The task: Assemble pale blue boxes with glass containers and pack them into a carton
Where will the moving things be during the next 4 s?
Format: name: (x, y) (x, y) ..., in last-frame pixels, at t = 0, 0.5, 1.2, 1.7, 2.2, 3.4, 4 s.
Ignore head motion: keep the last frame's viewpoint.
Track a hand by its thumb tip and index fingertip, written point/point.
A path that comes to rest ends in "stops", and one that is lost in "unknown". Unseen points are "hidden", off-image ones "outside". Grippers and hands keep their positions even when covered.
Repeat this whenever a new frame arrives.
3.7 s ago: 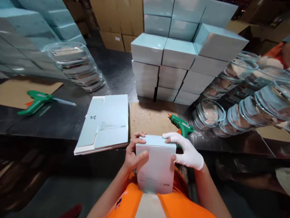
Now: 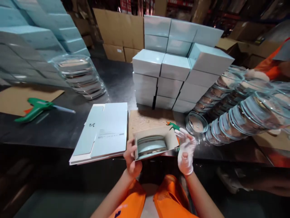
pale blue box: hidden (152, 145) (151, 155) (155, 153) (153, 155) (156, 169) (154, 165)
green glue gun: (175, 127) (175, 127) (188, 133) (173, 163) (176, 152) (177, 131) (177, 131)
right hand: (185, 156)/(185, 134) (168, 139)/(173, 129) (185, 142)/(188, 142) (165, 168)/(169, 170) (168, 159)/(173, 163) (181, 149)/(166, 143) (168, 163)/(168, 146)

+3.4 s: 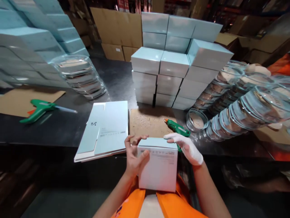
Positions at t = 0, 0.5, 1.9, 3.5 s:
pale blue box: (158, 165) (155, 162) (177, 49) (177, 49)
pale blue box: (105, 128) (105, 128) (108, 124) (156, 154)
left hand: (146, 149)/(137, 136) (151, 149)/(149, 150) (94, 125)/(78, 121) unknown
right hand: (181, 145)/(166, 140) (168, 159)/(168, 143) (166, 141)/(163, 131) (174, 156)/(168, 148)

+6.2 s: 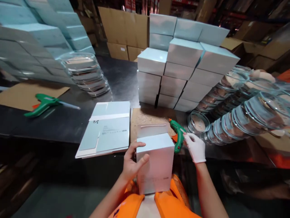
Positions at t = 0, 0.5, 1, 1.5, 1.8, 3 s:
pale blue box: (155, 160) (158, 170) (156, 165) (168, 147) (160, 143) hidden
left hand: (147, 153)/(144, 147) (148, 156)/(140, 142) (141, 149)/(138, 147) (158, 158)/(150, 140) (156, 155)/(148, 133) unknown
right hand: (182, 132)/(182, 137) (181, 154)/(166, 145) (178, 163)/(175, 143) (193, 156)/(189, 158) (190, 114)/(196, 118) (190, 151)/(187, 134)

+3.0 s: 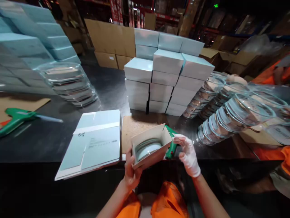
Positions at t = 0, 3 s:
right hand: (181, 154)/(177, 138) (178, 138)/(179, 143)

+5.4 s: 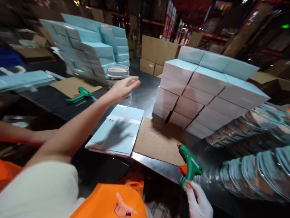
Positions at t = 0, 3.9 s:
left hand: (140, 83)/(138, 81) (109, 127)/(99, 123)

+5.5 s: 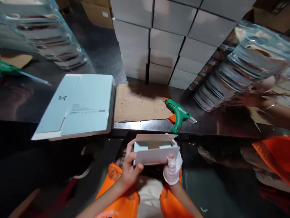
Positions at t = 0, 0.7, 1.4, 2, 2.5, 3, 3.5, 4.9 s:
pale blue box: (155, 151) (143, 142) (145, 152) (143, 152) (143, 151) (145, 156) (147, 168) hidden
green glue gun: (178, 113) (179, 112) (188, 144) (190, 138) (191, 133) (176, 111) (177, 113) (177, 113)
round glass container: (267, 48) (267, 48) (267, 48) (267, 48) (267, 48) (267, 48) (267, 48) (258, 57)
left hand: (142, 166)/(144, 155) (136, 150)/(131, 144) (143, 144)/(140, 138) (143, 147)/(141, 140) (137, 145)/(134, 139) (137, 147)/(134, 140) (138, 148)/(137, 143) unknown

